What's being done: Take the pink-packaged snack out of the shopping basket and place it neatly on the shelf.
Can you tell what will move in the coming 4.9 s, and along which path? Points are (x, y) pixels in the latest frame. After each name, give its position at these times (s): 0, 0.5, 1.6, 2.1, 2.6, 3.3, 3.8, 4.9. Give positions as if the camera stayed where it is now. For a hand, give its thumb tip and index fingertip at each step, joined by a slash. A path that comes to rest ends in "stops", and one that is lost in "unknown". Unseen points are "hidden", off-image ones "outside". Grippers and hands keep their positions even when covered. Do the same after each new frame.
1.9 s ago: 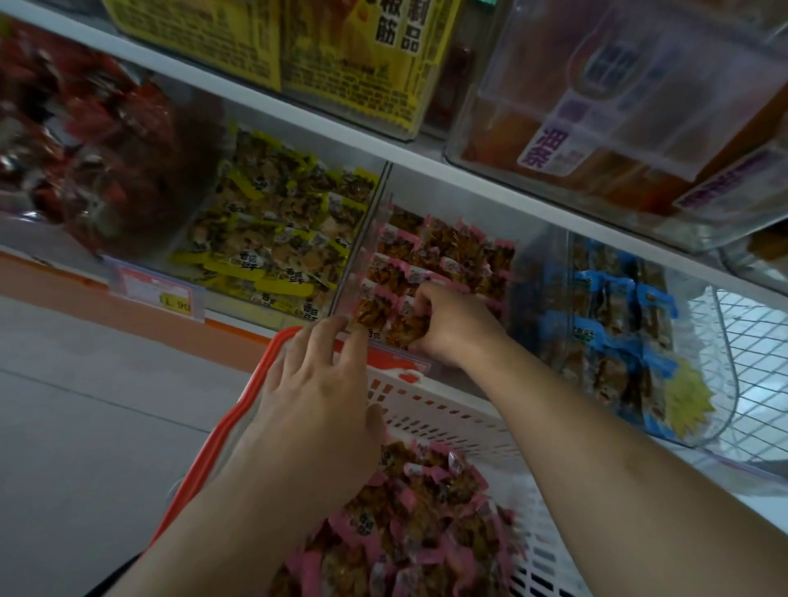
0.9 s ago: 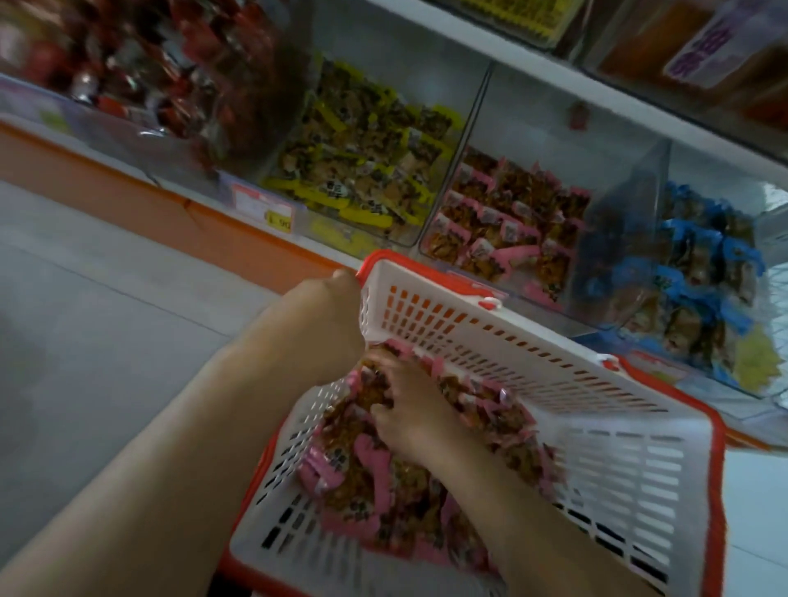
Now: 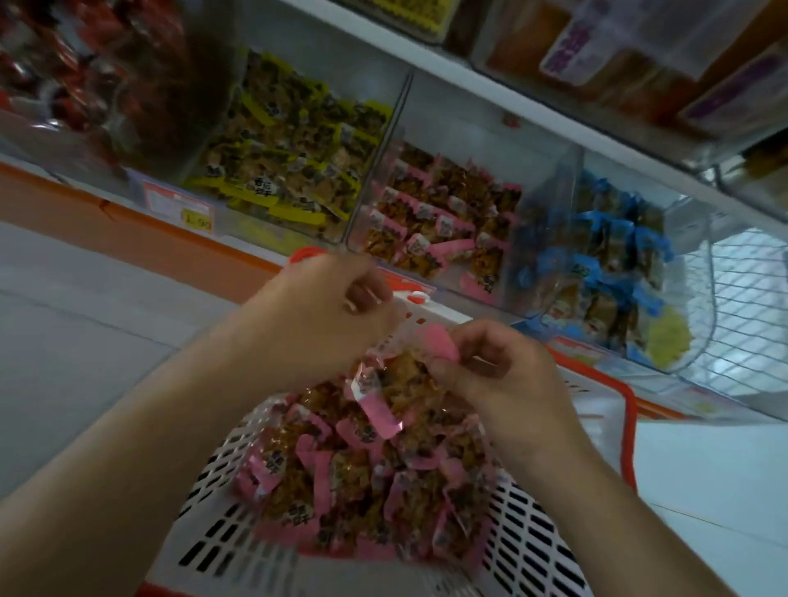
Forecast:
pink snack packet: (406, 375) (441, 295) (447, 264) stops
pink snack packet: hidden hidden hidden hidden hidden (382, 432) (447, 343) (502, 273)
left hand: (410, 302)/(391, 307) (439, 307)/(466, 291) (407, 308)/(402, 236) (389, 286)/(399, 245) (266, 334)/(266, 323) (269, 291)/(275, 267) (453, 281)/(462, 309) (505, 282)/(507, 278)
right hand: (427, 362)/(442, 358) (488, 325)/(478, 337) (449, 274)/(456, 247) (463, 258)/(469, 247) (314, 451)/(328, 391) (364, 458)/(359, 418) (460, 360)/(469, 343) (566, 345)/(561, 319)

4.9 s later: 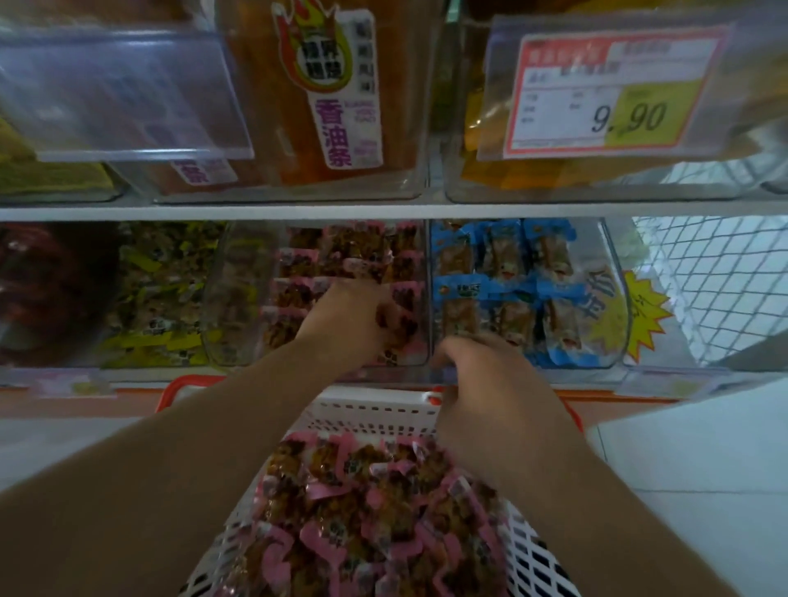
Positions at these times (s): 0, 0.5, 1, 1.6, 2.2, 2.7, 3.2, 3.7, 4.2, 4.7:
pink snack packet: hidden hidden hidden (377, 495) (276, 434) (324, 420) (299, 399) (277, 298) (289, 232) (289, 238)
left hand: (401, 330)/(397, 327) (387, 325)/(373, 330) (281, 359)/(297, 357) (164, 474)/(134, 440) (281, 436)/(282, 416) (307, 472)/(305, 442) (310, 439)/(303, 405) (244, 399)/(184, 319) (233, 398)/(188, 321) (231, 408)/(209, 352)
right hand: (444, 389)/(428, 364) (433, 388)/(431, 376) (424, 389)/(409, 386) (363, 550)/(362, 469) (300, 443)/(274, 418) (361, 368)/(357, 365) (311, 422)/(317, 367) (265, 310)/(268, 261) (278, 249)/(294, 217) (291, 242)/(293, 218)

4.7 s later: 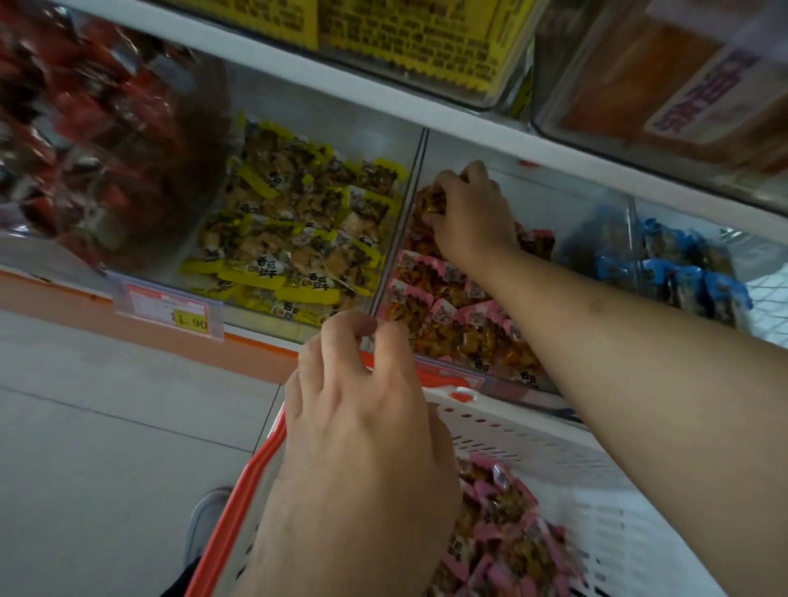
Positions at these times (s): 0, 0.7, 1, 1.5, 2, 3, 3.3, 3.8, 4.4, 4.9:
pink snack packet: hidden (383, 488) (375, 471) (472, 540) (551, 434) (485, 212) (472, 218) (469, 229) stops
pink snack packet: hidden hidden hidden hidden hidden hidden hidden hidden (355, 473) (338, 452)
left hand: (429, 409)/(415, 332) (250, 500)/(263, 437) (292, 476)/(268, 431) (479, 482)/(445, 520) (543, 429)/(570, 409) (472, 419)/(448, 315) (457, 459)/(444, 354) (434, 401)/(438, 334) (243, 554)/(263, 444) (255, 489)/(265, 459)
right hand: (432, 214)/(440, 189) (384, 519)/(375, 458) (387, 492)/(374, 467) (518, 531)/(505, 540) (570, 478)/(582, 389) (475, 223)/(499, 190) (473, 228)/(481, 201) (498, 252)/(502, 221) (363, 493)/(365, 449) (350, 449)/(342, 436)

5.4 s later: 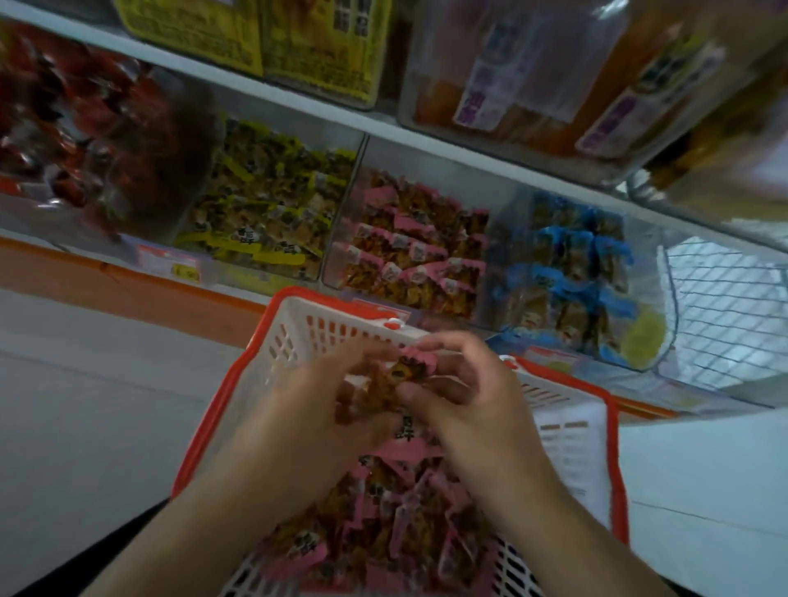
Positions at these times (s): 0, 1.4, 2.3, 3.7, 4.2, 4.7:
pink snack packet: (396, 391) (455, 212) (444, 211) stops
pink snack packet: hidden hidden (430, 418) (403, 331) (448, 263) (475, 222)
left hand: (400, 419)/(406, 350) (455, 211)/(449, 186) (283, 381)/(299, 322) (405, 351)/(413, 302) unknown
right hand: (397, 382)/(412, 345) (481, 348)/(519, 278) (455, 416)/(440, 412) (469, 373)/(505, 295) unknown

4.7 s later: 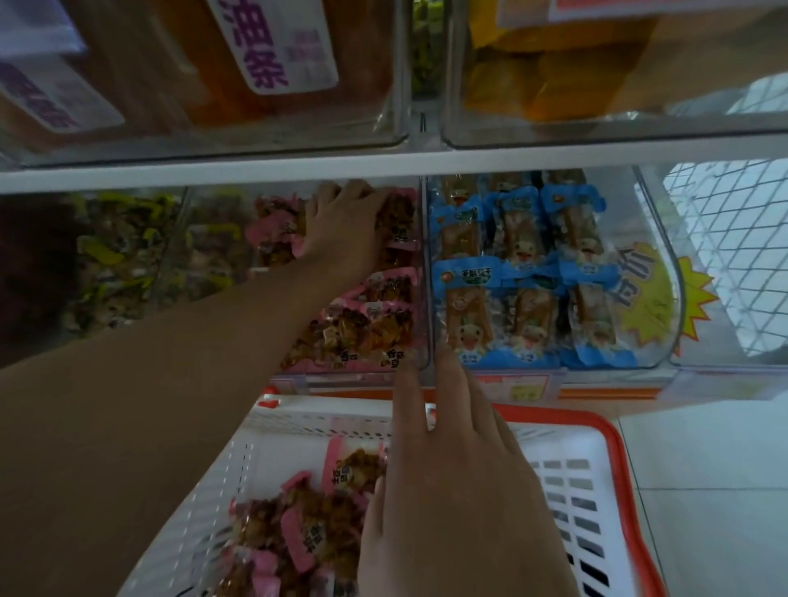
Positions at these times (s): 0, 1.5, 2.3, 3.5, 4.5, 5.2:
pink snack packet: hidden (373, 491) (269, 431) (292, 392) (272, 250) (272, 252)
left hand: (382, 224)/(390, 185) (182, 468)/(202, 466) (232, 417)/(258, 397) (167, 387)/(140, 317) (188, 404)/(150, 318) (96, 517)/(90, 508)
right hand: (365, 525)/(407, 419) (350, 506)/(338, 485) (277, 446)/(262, 398) (262, 431)/(276, 347) (251, 260)/(282, 221) (270, 576)/(294, 500)

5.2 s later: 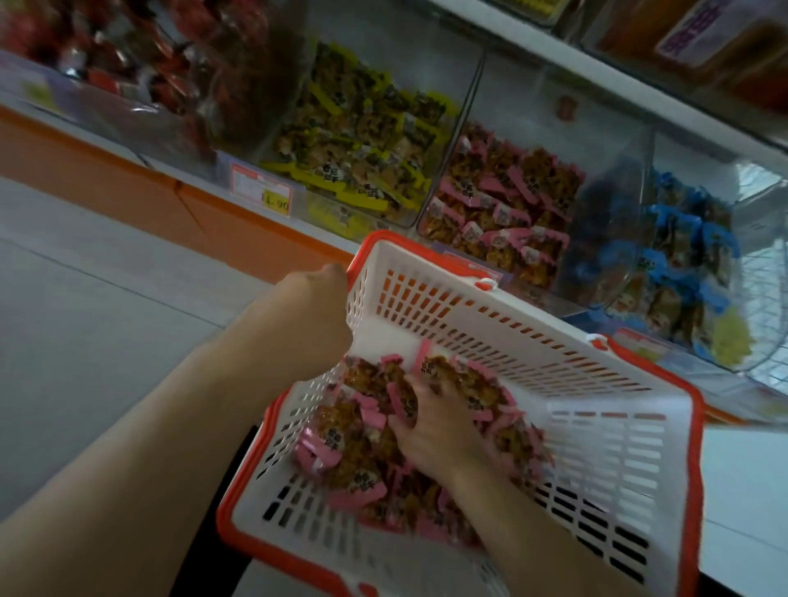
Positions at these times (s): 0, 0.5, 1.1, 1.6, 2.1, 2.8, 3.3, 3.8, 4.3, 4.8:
pink snack packet: (404, 396) (409, 402) (515, 358) (544, 302) (515, 180) (502, 181) stops
pink snack packet: hidden hidden hidden hidden hidden hidden (472, 388) (461, 384) (529, 334) (554, 293)
left hand: (331, 311)/(335, 301) (338, 301)/(340, 308) (531, 353)/(526, 334) (531, 287)/(536, 257) (475, 315)/(496, 247) (471, 300)/(496, 243) (348, 311)/(338, 276) (342, 319)/(341, 292) (518, 339)/(525, 311) (532, 322)/(550, 257)
right hand: (387, 412)/(405, 369) (406, 421)/(408, 376) (533, 381)/(553, 306) (561, 314)/(594, 262) (521, 179)/(543, 145) (516, 188)/(534, 158) (473, 404)/(471, 360) (440, 392)/(460, 358) (498, 359)/(529, 297) (537, 320)/(565, 239)

